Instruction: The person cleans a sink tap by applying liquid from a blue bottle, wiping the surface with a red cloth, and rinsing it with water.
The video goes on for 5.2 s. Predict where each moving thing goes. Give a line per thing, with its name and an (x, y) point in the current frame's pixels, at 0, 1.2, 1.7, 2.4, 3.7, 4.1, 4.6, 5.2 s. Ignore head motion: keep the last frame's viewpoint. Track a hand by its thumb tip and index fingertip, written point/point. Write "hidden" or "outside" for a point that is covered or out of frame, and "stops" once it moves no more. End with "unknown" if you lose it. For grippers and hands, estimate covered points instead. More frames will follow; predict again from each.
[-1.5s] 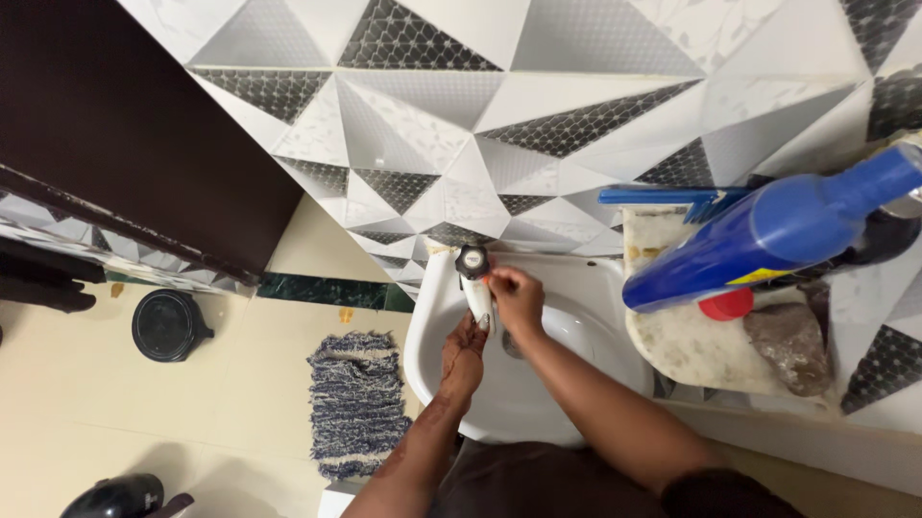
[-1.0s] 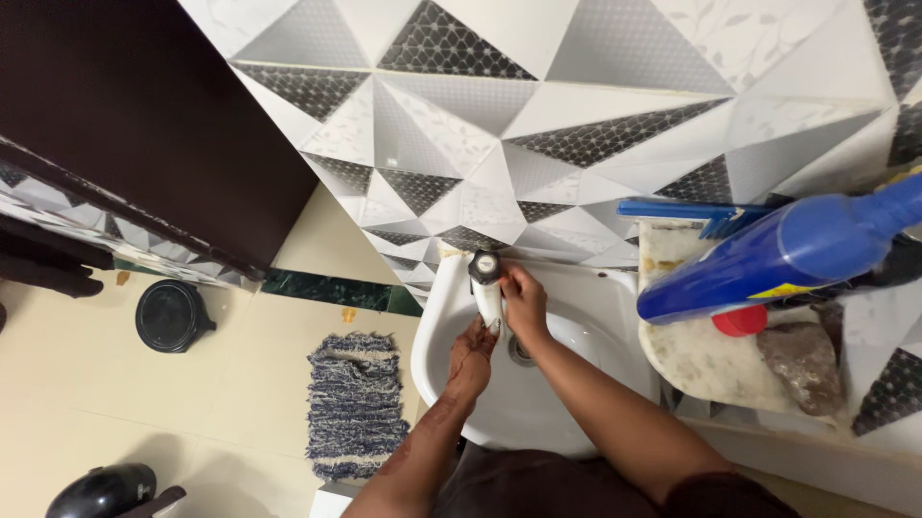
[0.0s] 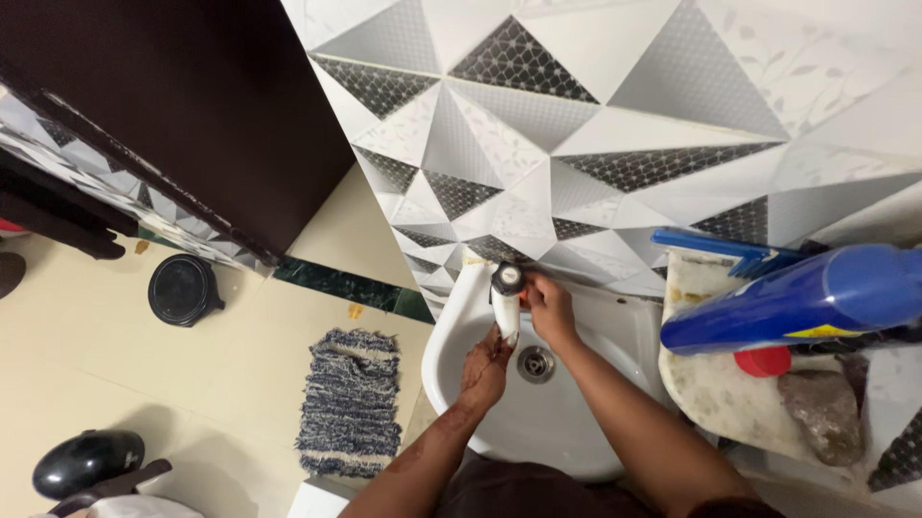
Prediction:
small red cloth: (524, 296) (520, 320) (514, 319) (514, 319) (506, 309) (511, 313) (504, 307) hidden
left hand: (507, 346)/(504, 322) (512, 348)/(500, 323) (515, 351)/(488, 323) (513, 343)/(503, 320) (497, 321)/(496, 301) (504, 310)/(500, 300) (503, 301)/(498, 283) (492, 285)/(503, 275)
right hand: (529, 286)/(524, 276) (527, 324)/(517, 305) (515, 333)/(519, 319) (523, 337)/(523, 333) (516, 344)/(519, 318) (523, 350)/(530, 327) (520, 352)/(529, 328) (535, 361)/(533, 343)

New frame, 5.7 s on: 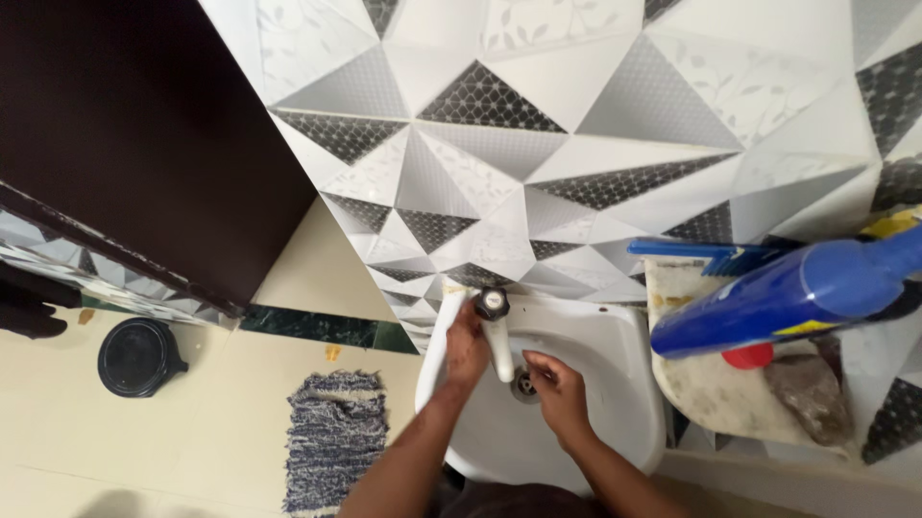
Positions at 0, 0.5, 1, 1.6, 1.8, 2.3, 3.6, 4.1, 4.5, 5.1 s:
small red cloth: hidden (467, 351) (512, 377) (509, 324) (510, 330) (515, 342) (468, 325) hidden hidden hidden
left hand: (474, 316)/(480, 301) (461, 351)/(465, 331) (497, 399)/(483, 363) (496, 374)/(478, 338) (497, 367)/(479, 333) (472, 385)/(462, 351) (460, 333)/(456, 313) (465, 307)/(469, 297) (469, 310)/(471, 304) (472, 321)/(472, 316)
right hand: (532, 370)/(525, 352) (536, 371)/(531, 355) (520, 371)/(516, 353) (506, 314)/(503, 308) (510, 318)/(507, 312) (522, 334)/(525, 330) (486, 375)/(484, 359) stops

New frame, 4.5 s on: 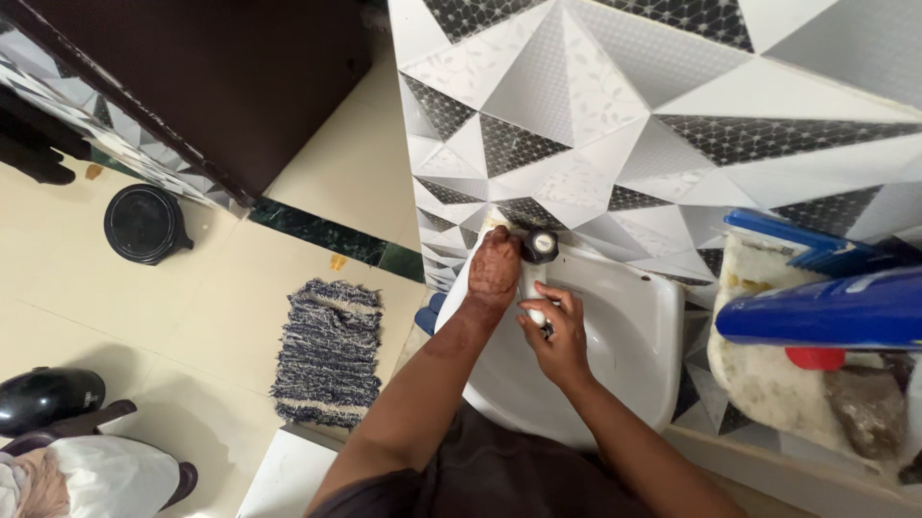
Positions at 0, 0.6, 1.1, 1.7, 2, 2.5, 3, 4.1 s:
small red cloth: hidden hidden (499, 308) (556, 321) (562, 300) (572, 265) (610, 266) (614, 306)
left hand: (512, 254)/(514, 248) (513, 266)/(512, 261) (495, 303)/(498, 289) (520, 365)/(521, 326) (523, 325)/(531, 311) (528, 315)/(535, 310) (530, 313)/(540, 309) (528, 318)/(532, 326)
right hand: (520, 320)/(523, 307) (521, 320)/(523, 308) (521, 325)/(523, 305) (568, 323)/(568, 319) (555, 279)/(543, 265) (572, 267)/(571, 259) (606, 267)/(604, 263) (602, 322)/(601, 312)

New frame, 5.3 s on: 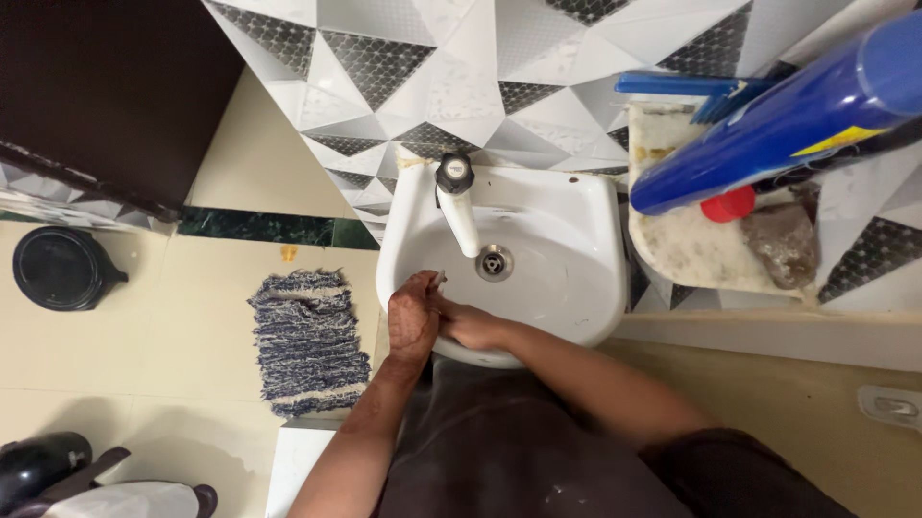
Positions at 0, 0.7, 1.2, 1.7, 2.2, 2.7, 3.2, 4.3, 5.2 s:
small red cloth: hidden (526, 290) (468, 271) (477, 270) (486, 269) (495, 268) (508, 262) stops
left hand: (428, 291)/(436, 273) (469, 182)/(457, 152) (473, 163)/(458, 167) (425, 215)/(420, 208) (423, 254)/(431, 240) (460, 261)/(473, 255) (450, 252)/(453, 247) (486, 246)/(493, 242) (477, 260)/(488, 255)
right hand: (430, 326)/(420, 293) (544, 279)/(528, 273) (478, 256)/(469, 261) (460, 256)/(460, 258) (518, 239)/(513, 251) (491, 254)/(491, 272) (458, 244)/(452, 251) (501, 178)/(494, 172) (505, 180)/(497, 193)

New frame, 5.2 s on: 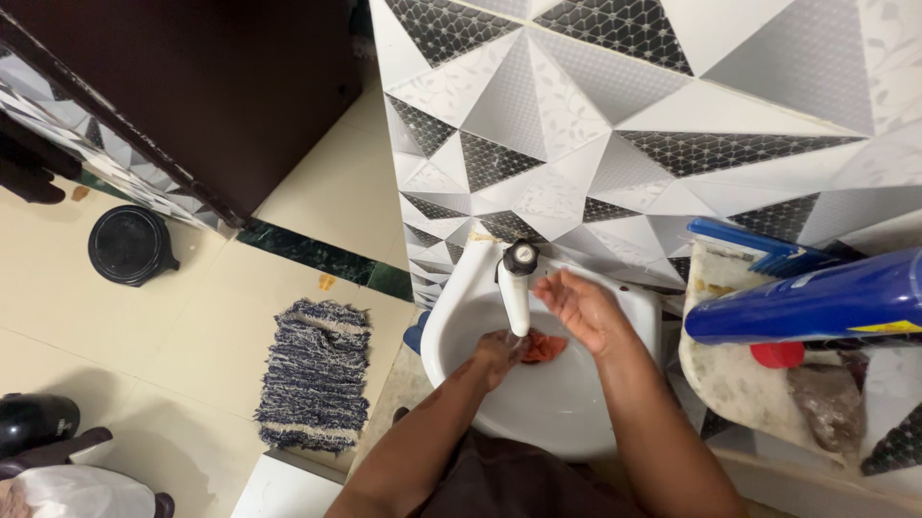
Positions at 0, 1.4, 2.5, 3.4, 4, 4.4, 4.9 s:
left hand: (513, 336)/(524, 335) (502, 336)/(518, 332) (485, 332)/(501, 332) (487, 399)/(494, 388) (396, 350)/(416, 338) (427, 321)/(430, 308) (419, 326)/(437, 311)
right hand: (564, 272)/(554, 282) (545, 278)/(540, 288) (501, 334)/(498, 342) (443, 294)/(475, 256) (409, 351)/(424, 347) (477, 378)/(467, 367) (498, 322)/(491, 318)

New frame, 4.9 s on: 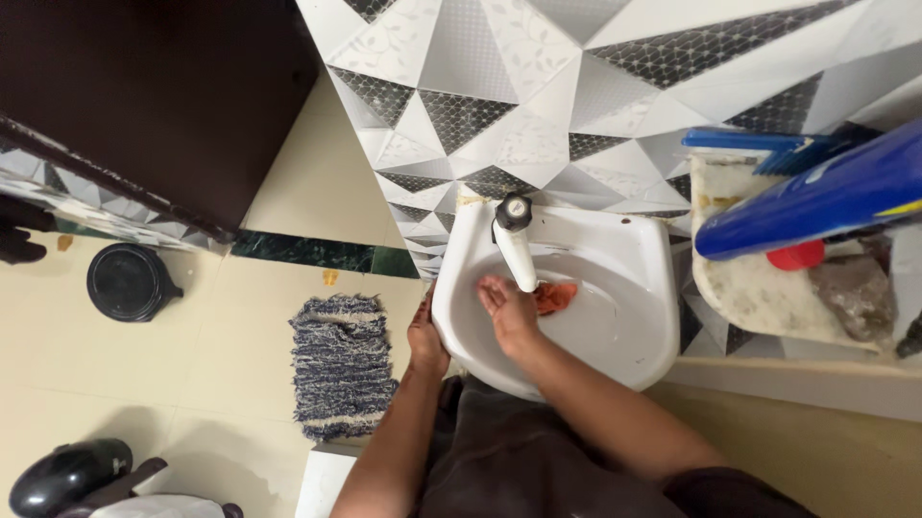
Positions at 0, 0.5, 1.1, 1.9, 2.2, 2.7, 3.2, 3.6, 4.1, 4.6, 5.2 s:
left hand: (425, 299)/(440, 281) (436, 310)/(429, 297) (496, 320)/(488, 289) (512, 283)/(520, 286) (481, 282)/(495, 280) (516, 292)/(536, 287) (499, 311)/(500, 302) (473, 300)/(490, 289) (524, 284)/(536, 286) (533, 340)/(528, 322) (502, 285)/(515, 277)
right hand: (503, 278)/(495, 276) (456, 339)/(472, 312) (514, 293)/(513, 302) (520, 271)/(507, 283) (495, 281)/(499, 292) (569, 238)/(561, 217) (580, 352)/(599, 322) (496, 281)/(487, 289) (578, 238)/(578, 257) (610, 282)/(660, 242) (687, 312)/(657, 304)

